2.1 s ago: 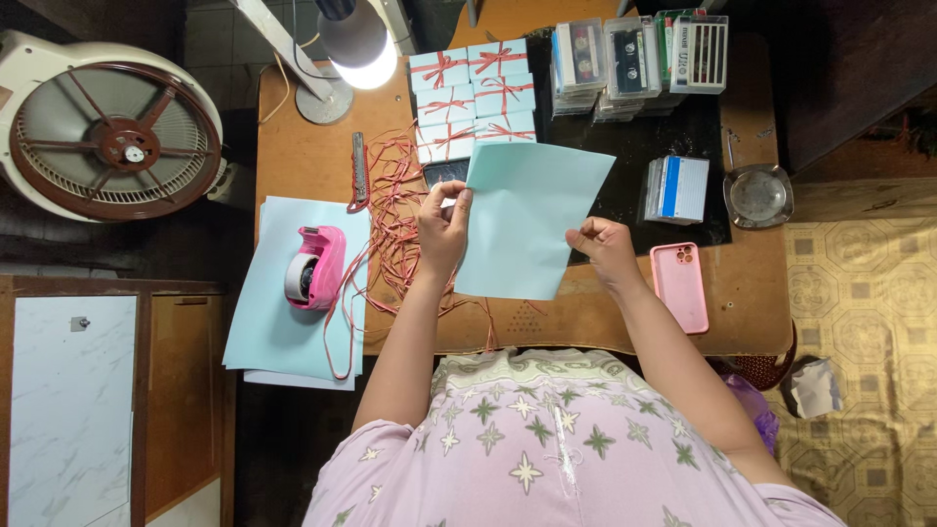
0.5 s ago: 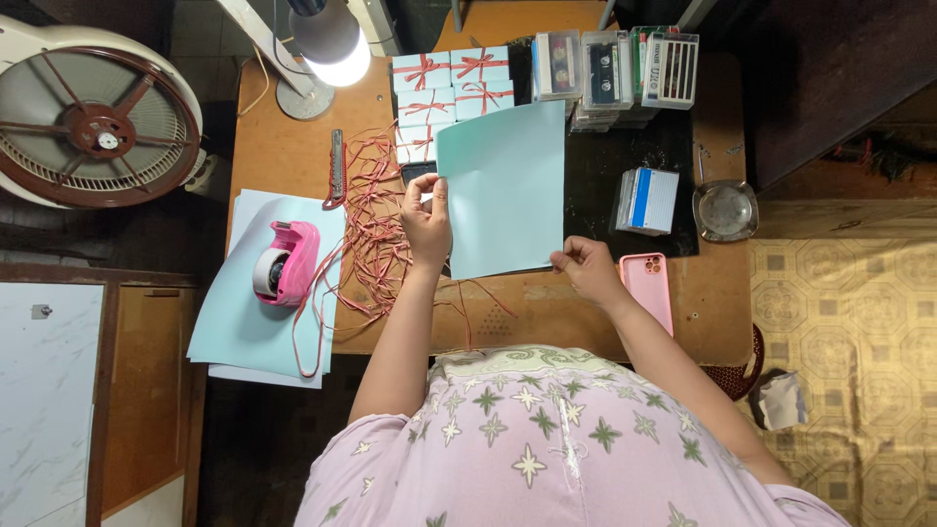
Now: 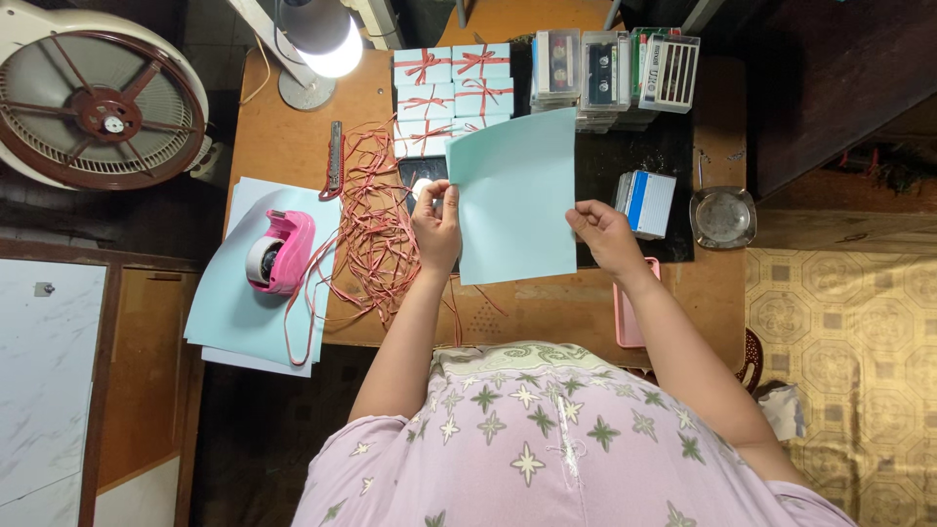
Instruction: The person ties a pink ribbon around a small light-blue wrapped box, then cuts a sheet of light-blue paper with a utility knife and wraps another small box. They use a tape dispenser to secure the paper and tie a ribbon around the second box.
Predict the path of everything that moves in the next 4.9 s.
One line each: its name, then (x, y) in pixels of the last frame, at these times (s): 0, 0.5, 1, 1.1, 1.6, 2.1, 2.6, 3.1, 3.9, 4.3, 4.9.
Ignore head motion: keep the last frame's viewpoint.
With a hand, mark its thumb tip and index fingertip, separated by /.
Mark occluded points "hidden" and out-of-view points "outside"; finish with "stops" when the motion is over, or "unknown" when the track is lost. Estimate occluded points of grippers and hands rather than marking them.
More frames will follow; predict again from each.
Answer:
light-blue paper sheet: (514, 199) (538, 216) (524, 250) (535, 227) (517, 234) (520, 240) (524, 245) (525, 249) (531, 251) (510, 244) (531, 255)
left hand: (453, 190)/(453, 188) (512, 217)/(500, 183) (528, 222)/(527, 223) (516, 213)/(517, 216) (487, 213)/(497, 218) (487, 219)/(492, 224) (490, 229)/(500, 230) (490, 223)/(490, 227) (509, 227)/(510, 230) (464, 217)/(476, 223) (515, 233)/(513, 236)
right hand: (569, 213)/(571, 224) (568, 211)/(568, 217) (558, 234)/(561, 234) (569, 231)/(565, 229) (548, 229)/(549, 195) (578, 220)/(572, 225) (570, 225)/(578, 201) (568, 229)/(569, 230) (560, 234)/(563, 233) (617, 212)/(615, 212) (545, 236)/(548, 237)

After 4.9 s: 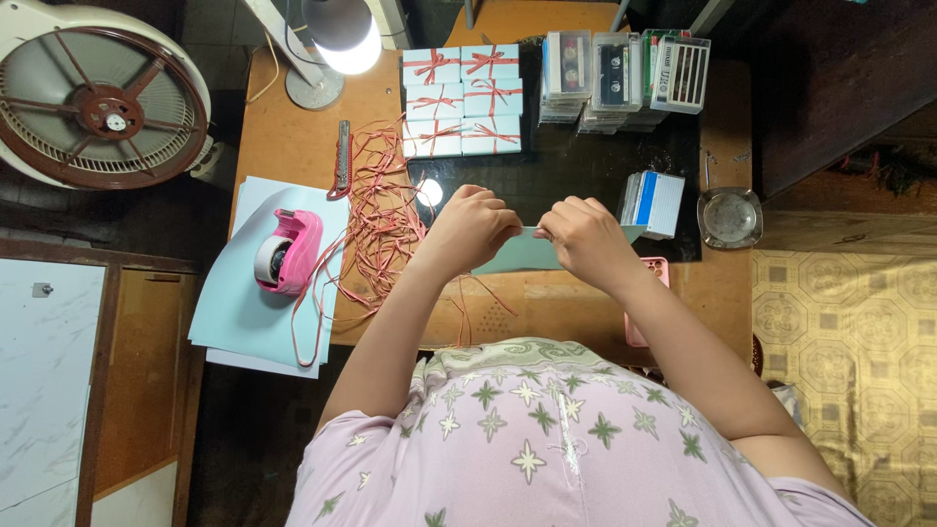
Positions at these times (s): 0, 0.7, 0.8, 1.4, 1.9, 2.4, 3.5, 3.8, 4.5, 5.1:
light-blue paper sheet: (530, 250) (525, 242) (525, 243) (531, 195) (489, 205) (295, 211) (301, 245) (327, 238) (482, 230) (642, 239)
red utility knife: (341, 160) (341, 160) (341, 160) (341, 160) (341, 160) (341, 160) (331, 155) (350, 159) (556, 195) (789, 259)
left hand: (514, 229)/(512, 232) (470, 214)/(457, 213) (470, 212)/(455, 212) (472, 205)/(454, 198) (446, 212)/(456, 216) (273, 241)/(277, 240) (264, 267)/(271, 255) (289, 250)/(301, 244) (458, 240)/(445, 222) (616, 245)/(601, 214)
right hand: (544, 232)/(548, 233) (598, 225)/(591, 225) (600, 226)/(594, 225) (607, 213)/(603, 217) (560, 240)/(555, 244) (459, 213)/(455, 210) (359, 160)/(365, 170) (387, 160)/(383, 176) (536, 222)/(557, 210) (701, 265)/(723, 264)

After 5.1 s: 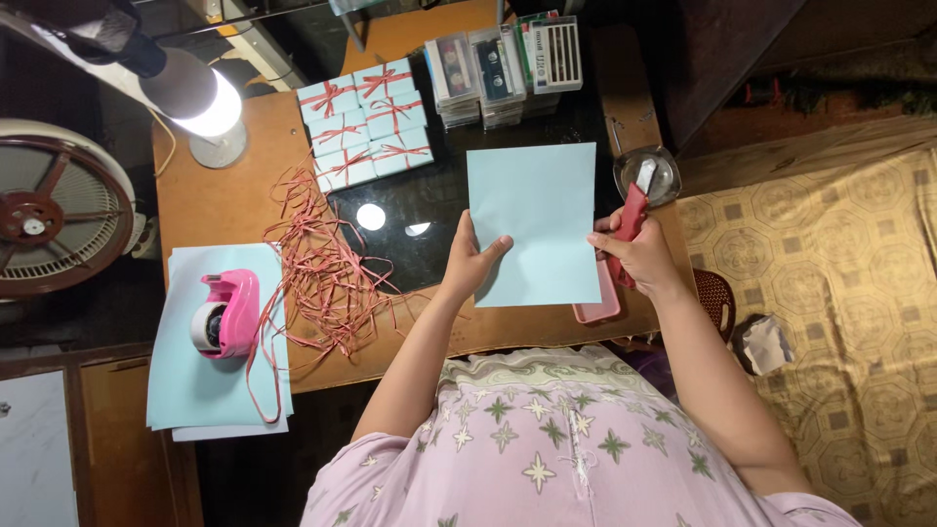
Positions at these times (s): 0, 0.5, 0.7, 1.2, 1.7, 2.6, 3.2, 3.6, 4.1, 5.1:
light-blue paper sheet: (534, 224) (636, 187) (684, 174) (669, 215) (702, 225) (678, 218) (614, 204) (621, 198) (625, 246) (603, 281)
red utility knife: (631, 220) (727, 231) (759, 238) (743, 273) (764, 294) (770, 276) (696, 246) (683, 242) (717, 276) (727, 307)
pink phone case: (596, 290) (596, 290) (596, 290) (596, 287) (592, 215) (702, 81) hidden hidden hidden hidden
left hand: (511, 236)/(493, 209) (542, 190)/(544, 185) (560, 247)/(574, 201) (572, 308)/(630, 297) (569, 245)/(603, 184) (657, 148)/(655, 82) unknown
right hand: (594, 236)/(613, 230) (671, 237)/(694, 234) (703, 235)/(726, 234) (688, 272)/(709, 272) (705, 284)/(726, 288) (699, 276)/(717, 279) (643, 249)/(661, 244) (633, 244)/(648, 242) (658, 283)/(677, 282) (699, 323)/(692, 302)

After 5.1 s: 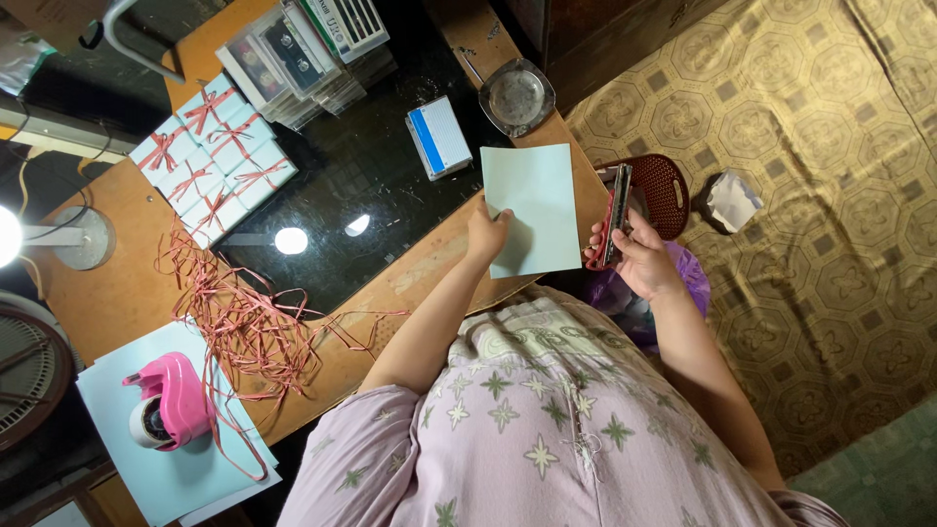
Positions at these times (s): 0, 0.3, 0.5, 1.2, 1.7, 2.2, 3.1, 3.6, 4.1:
light-blue paper sheet: (531, 208) (526, 209) (524, 207) (533, 192) (530, 196) (529, 187) (526, 195) stops
red utility knife: (612, 217) (616, 227) (621, 230) (631, 240) (625, 273) (633, 289) (603, 277) stops
left hand: (507, 211)/(491, 199) (502, 212)/(488, 202) (499, 212)/(484, 200) (549, 281)/(557, 222) (535, 272)/(539, 243) (531, 266)/(536, 244) (571, 238)/(577, 212) (576, 229)/(585, 196) (572, 234)/(582, 204)
right hand: (615, 229)/(605, 207) (628, 220)/(609, 225) (637, 219)/(616, 242) (630, 252)/(615, 252) (633, 280)/(626, 292) (625, 292)/(629, 288) (594, 283)/(613, 269) stops

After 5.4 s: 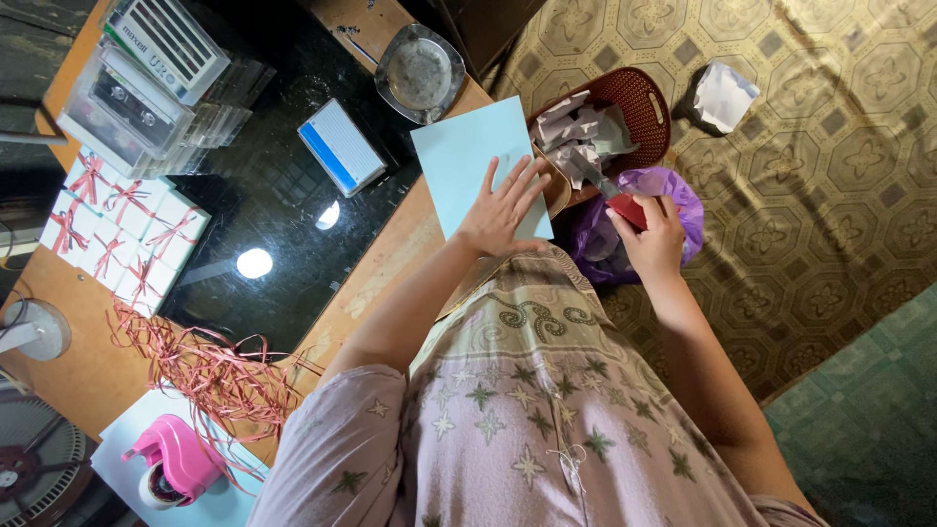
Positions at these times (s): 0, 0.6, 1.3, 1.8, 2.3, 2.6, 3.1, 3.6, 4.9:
light-blue paper sheet: (482, 173) (482, 168) (489, 191) (502, 181) (501, 182) (500, 183) (500, 180) (500, 191) (499, 204)
red utility knife: (624, 206) (629, 210) (602, 227) (601, 226) (591, 219) (594, 216) (598, 204) (591, 207) (596, 184)
left hand: (545, 246)/(545, 173) (529, 217)/(517, 205) (557, 237)/(532, 223) (550, 216)/(552, 163) (553, 212)/(553, 159) (553, 212)/(554, 160) (552, 211)/(552, 159) (549, 219)/(547, 164) (557, 203)/(537, 137)
right hand: (608, 213)/(632, 200) (617, 222)/(630, 214) (594, 239)/(609, 211) (598, 237)/(613, 218) (590, 233)/(602, 212) (592, 230)/(602, 210) (596, 218)/(607, 198) (594, 224)/(603, 203) (597, 195)/(606, 174)

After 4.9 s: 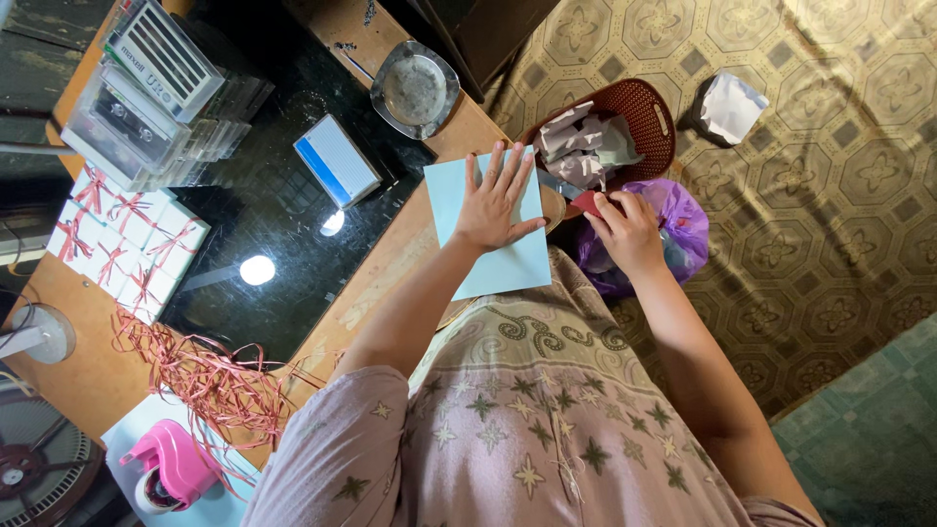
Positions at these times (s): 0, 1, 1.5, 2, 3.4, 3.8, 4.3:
light-blue paper sheet: (488, 221) (501, 224) (502, 238) (369, 271) (249, 364) (199, 415) (191, 456)
red utility knife: (586, 202) (588, 209) (575, 206) (421, 222) (245, 352) (222, 343) (197, 313)
left hand: (546, 221)/(526, 153) (541, 201)/(510, 146) (511, 208)/(468, 148) (343, 283)/(351, 260) (246, 387)/(246, 381) (215, 436)/(217, 435) (200, 475)/(206, 464)
right hand: (587, 213)/(596, 192) (556, 228)/(586, 226) (561, 233)/(577, 231) (413, 260)/(427, 258) (227, 360)/(209, 319) (220, 357)/(204, 328) (181, 309)/(183, 303)

